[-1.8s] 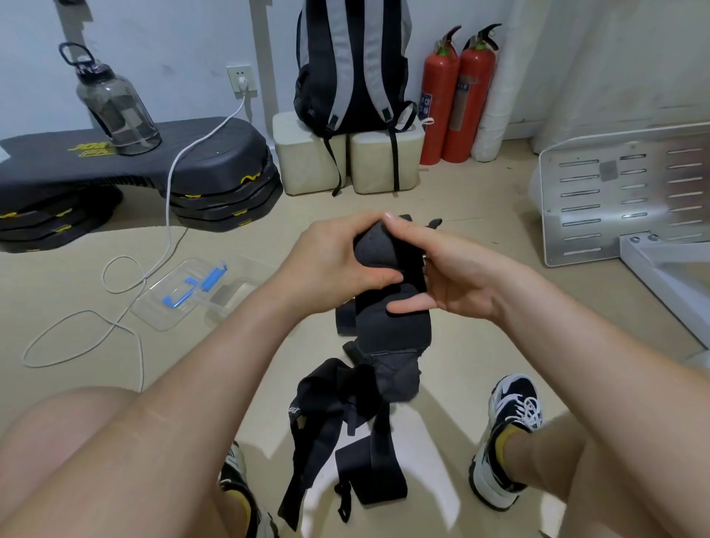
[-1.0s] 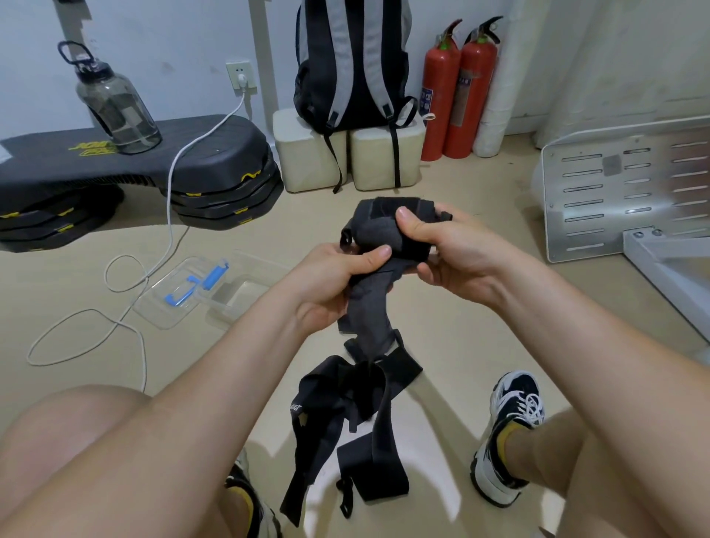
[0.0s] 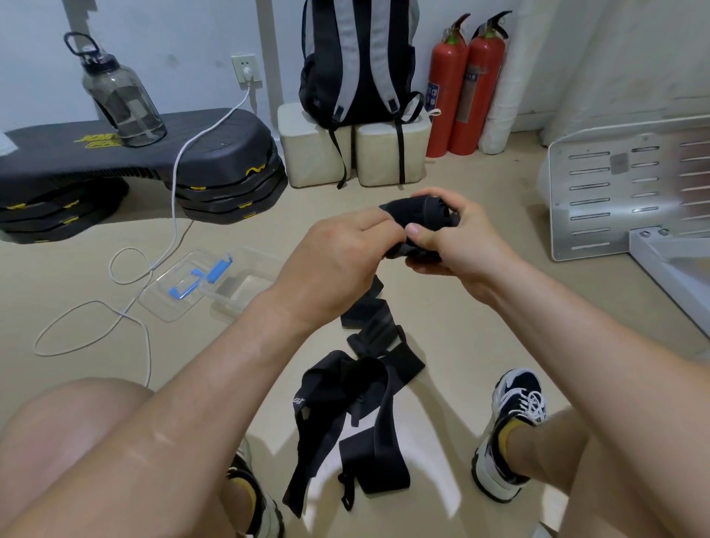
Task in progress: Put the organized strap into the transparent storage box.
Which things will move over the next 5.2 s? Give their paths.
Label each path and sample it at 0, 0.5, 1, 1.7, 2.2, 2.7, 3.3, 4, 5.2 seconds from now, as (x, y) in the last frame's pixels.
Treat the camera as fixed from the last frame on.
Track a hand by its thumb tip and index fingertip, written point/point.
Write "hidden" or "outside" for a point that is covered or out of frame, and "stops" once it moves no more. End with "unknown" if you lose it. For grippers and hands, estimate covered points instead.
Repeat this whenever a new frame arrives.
black rolled wrist strap: (419, 222) (377, 249) (375, 253) (391, 245) (386, 242) (380, 252) (369, 273) (272, 330) (246, 331)
black wrist strap with thumb loop: (378, 455) (378, 455) (378, 455) (378, 455) (378, 455) (378, 455) (378, 455) (378, 455) (366, 439)
left hand: (371, 242)/(387, 242) (369, 212)/(373, 216) (378, 223)/(370, 227) (396, 230)/(390, 226) (390, 230)/(384, 214) (396, 272)/(374, 232) (366, 237)/(362, 248) (277, 347)/(268, 324) (253, 342)/(246, 331)
right hand: (405, 233)/(402, 201) (396, 261)/(372, 226) (368, 255)/(373, 220) (393, 268)/(384, 224) (378, 243)/(391, 210) (367, 301)/(378, 247) (366, 269)/(363, 248) (296, 338)/(288, 322) (328, 353)/(330, 345)

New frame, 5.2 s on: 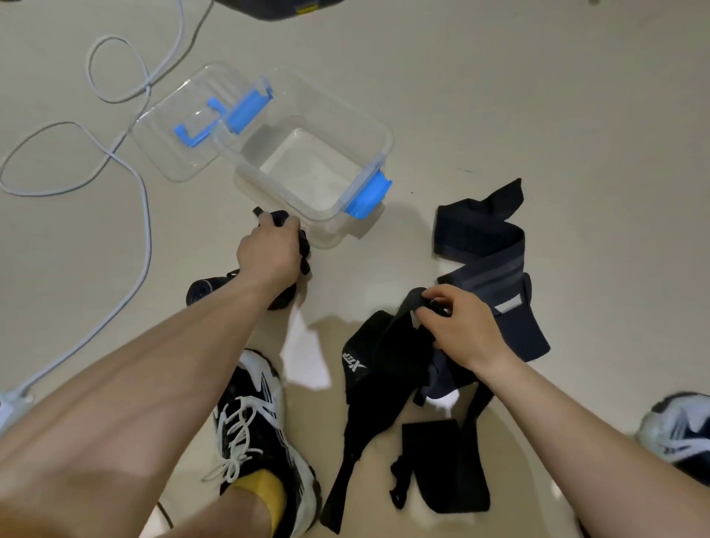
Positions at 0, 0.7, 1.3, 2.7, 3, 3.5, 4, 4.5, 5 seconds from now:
black XTEP wrap with grey tab: (379, 366) (398, 375) (499, 338) hidden outside hidden hidden hidden hidden
black wrist strap with thumb loop: (449, 455) (468, 456) (632, 416) outside hidden hidden hidden hidden hidden
left hand: (295, 253)/(286, 230) (372, 350)/(393, 340) (478, 285)/(489, 316) unknown
right hand: (417, 310)/(418, 293) (485, 346)/(478, 328) (709, 315)/(698, 264) unknown

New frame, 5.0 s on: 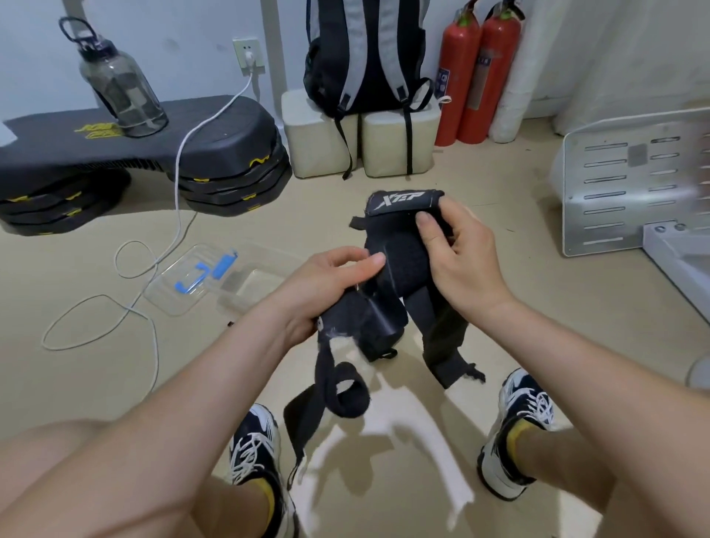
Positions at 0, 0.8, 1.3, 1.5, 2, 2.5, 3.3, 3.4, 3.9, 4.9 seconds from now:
black XTEP wrap with grey tab: (357, 316) (331, 230) (372, 272) (384, 294) (390, 326) (384, 274) (411, 297) (414, 306) (403, 261) (400, 262)
black wrist strap with thumb loop: (427, 288) (453, 343) (447, 390) stops
left hand: (385, 260)/(384, 273) (324, 159)/(322, 178) (364, 217)/(368, 253) (399, 273)/(372, 302) (408, 336)/(359, 336) (333, 236)/(329, 249) (386, 257)/(372, 309) (406, 283)/(383, 312) (362, 213)/(367, 239) (379, 229)/(384, 242)
right hand: (421, 214)/(409, 213) (455, 267)/(451, 281) (417, 188)/(380, 234) (398, 218)/(369, 249) (385, 246)/(369, 241) (394, 220)/(377, 214) (466, 185)/(460, 182) (459, 182)/(443, 191) (421, 264)/(411, 222) (406, 243)/(389, 204)

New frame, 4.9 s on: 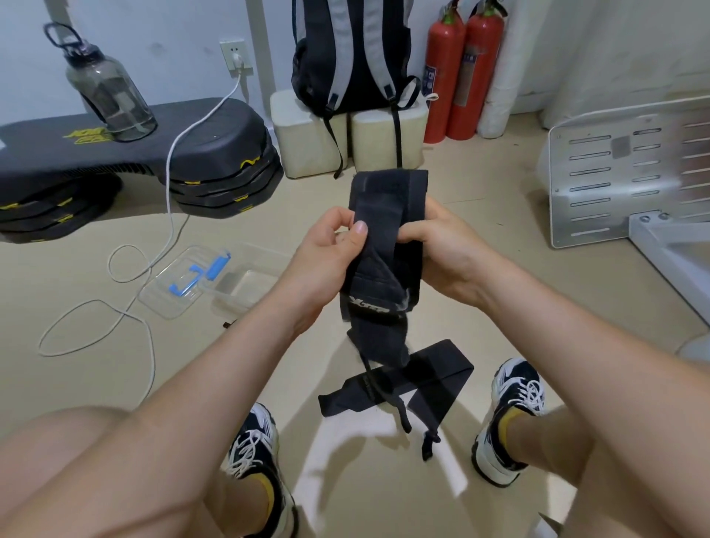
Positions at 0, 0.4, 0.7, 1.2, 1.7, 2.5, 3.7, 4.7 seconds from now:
black XTEP wrap with grey tab: (384, 255) (378, 273) (373, 269) (370, 267) (363, 276) (422, 260) (389, 256) (351, 250)
left hand: (363, 224)/(368, 236) (363, 221)/(368, 228) (365, 214)/(364, 233) (355, 210)/(355, 229) (342, 212)/(339, 233) (390, 392)/(402, 376) (382, 244)/(380, 240) (317, 212)/(331, 212)
right hand: (390, 237)/(372, 200) (388, 216)/(375, 209) (376, 220)/(365, 210) (372, 224)/(358, 214) (368, 231)/(350, 227) (475, 156)/(462, 149) (427, 167)/(411, 183) (361, 221)/(360, 238)

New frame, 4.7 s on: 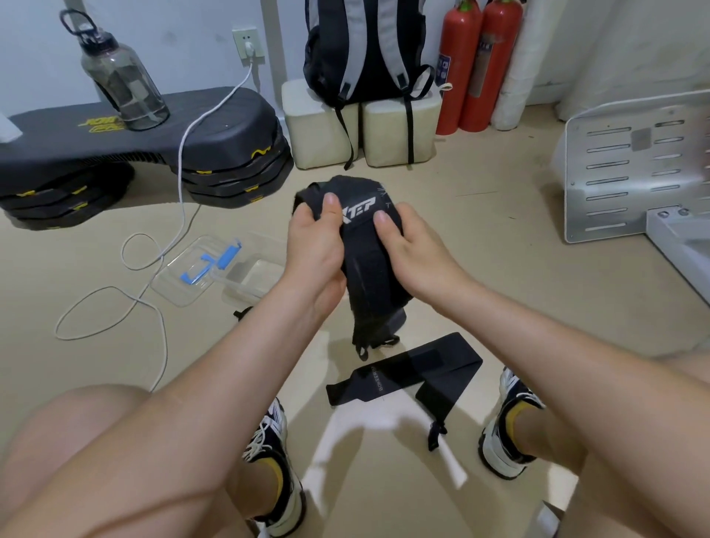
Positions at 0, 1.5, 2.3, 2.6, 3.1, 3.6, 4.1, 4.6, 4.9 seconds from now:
black XTEP wrap with grey tab: (364, 238) (405, 279) (351, 252) (353, 250) (386, 280) (384, 212) (366, 282) (371, 255) (377, 278)
left hand: (332, 199)/(345, 200) (366, 203)/(376, 237) (349, 201)/(351, 202) (324, 174)/(337, 188) (384, 234)/(386, 234) (380, 224)/(386, 231) (333, 200)/(333, 200) (344, 214)/(348, 222) (377, 241)/(376, 236)
right hand: (375, 209)/(374, 226) (392, 246)/(373, 233) (356, 227)/(341, 232) (351, 246)/(347, 237) (395, 204)/(392, 208) (393, 199)/(386, 201) (360, 249)/(350, 248) (356, 243)/(351, 254) (377, 234)/(371, 230)

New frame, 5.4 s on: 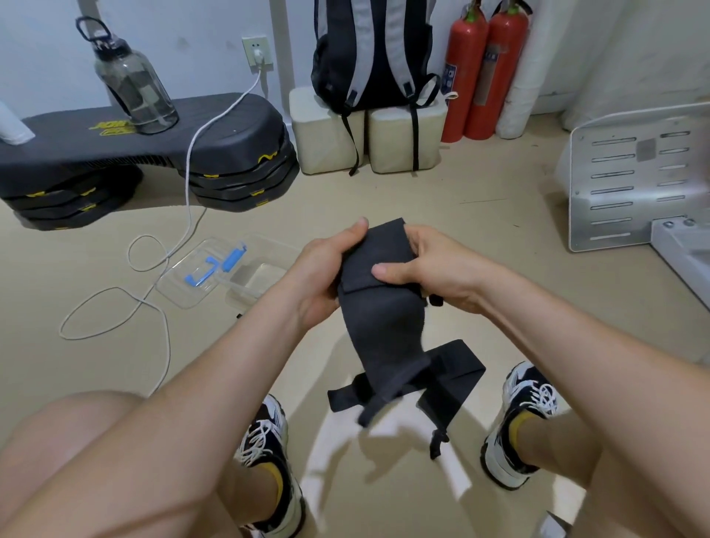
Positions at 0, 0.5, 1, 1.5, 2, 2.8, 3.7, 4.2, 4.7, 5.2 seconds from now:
black XTEP wrap with grey tab: (380, 288) (387, 283) (417, 285) (398, 267) (403, 265) (387, 224) (389, 228) (386, 222) (382, 230) (386, 235)
left hand: (371, 227)/(383, 246) (394, 267)/(385, 255) (381, 352)/(390, 323) (361, 304)/(350, 296) (367, 329)/(376, 307) (364, 261)/(356, 255) (344, 234)/(336, 232) (350, 259)/(359, 224) (358, 244)/(359, 238) (364, 259)/(359, 253)
right hand: (372, 271)/(365, 255) (393, 237)/(387, 238) (433, 229)/(461, 220) (430, 219)/(417, 205) (439, 213)/(411, 215) (366, 258)/(394, 163) (379, 248)/(394, 180) (383, 236)/(401, 175) (376, 247)/(385, 196) (370, 264)/(393, 176)

